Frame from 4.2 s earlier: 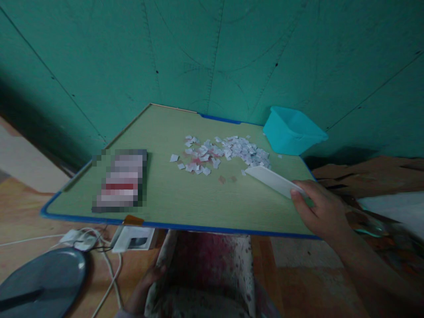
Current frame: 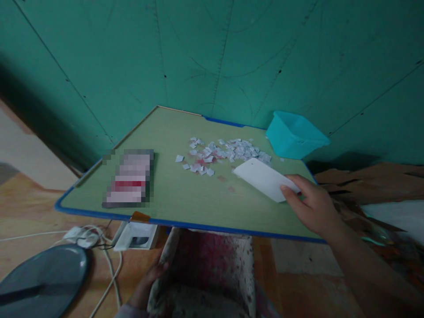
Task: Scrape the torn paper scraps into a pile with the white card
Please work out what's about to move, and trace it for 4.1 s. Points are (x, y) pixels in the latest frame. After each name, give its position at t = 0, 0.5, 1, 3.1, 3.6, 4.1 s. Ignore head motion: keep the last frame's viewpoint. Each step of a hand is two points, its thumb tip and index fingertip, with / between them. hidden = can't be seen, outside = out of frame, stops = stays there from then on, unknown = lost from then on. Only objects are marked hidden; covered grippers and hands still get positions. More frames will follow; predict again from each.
white card: (265, 179) (246, 171) (242, 178) (221, 193) (214, 204) (212, 208)
stained white waste bin: (208, 273) (209, 271) (210, 270) (197, 267) stops
right hand: (284, 187)/(279, 182) (261, 170)/(256, 165) (257, 177)/(252, 174) (237, 189)/(233, 187) (231, 197)/(229, 197) (235, 207)/(230, 207)

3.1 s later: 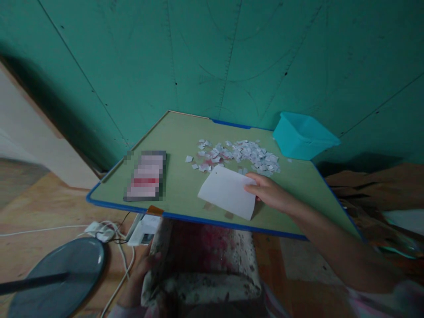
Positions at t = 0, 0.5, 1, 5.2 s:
white card: (228, 192) (221, 201) (220, 204) (263, 182)
left hand: (164, 249)/(159, 243) (161, 249)/(150, 247) (162, 250)/(157, 243) (168, 253)/(165, 244)
right hand: (243, 187)/(239, 186) (238, 194)/(235, 195) (241, 203)/(237, 204) (276, 178)/(273, 172)

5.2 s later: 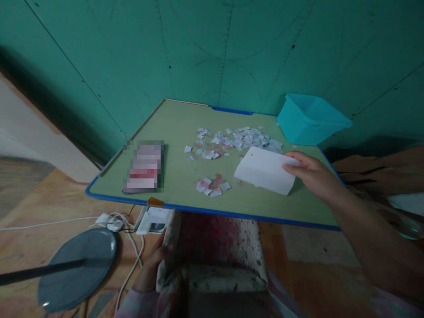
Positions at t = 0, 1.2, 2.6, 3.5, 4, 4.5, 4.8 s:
white card: (266, 170) (294, 178) (300, 182) (299, 179) (291, 174) (291, 191) (289, 201)
stained white waste bin: (214, 253) hidden (226, 260) stops
right hand: (280, 165)/(277, 160) (313, 177)/(311, 170) (320, 181)/(316, 175) (321, 183)/(315, 175) (309, 172)/(307, 165) (309, 183)/(307, 177) (308, 193)/(303, 189)

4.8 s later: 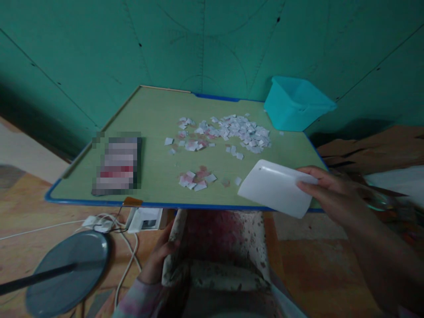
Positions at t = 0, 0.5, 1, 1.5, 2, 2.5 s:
white card: (276, 188) (272, 175) (244, 180) (254, 171) (251, 166) (271, 149)
right hand: (294, 179)/(290, 175) (292, 171)/(289, 166) (265, 187)/(260, 173) (272, 176)/(269, 164) (269, 167)/(265, 157) (287, 153)/(285, 141)

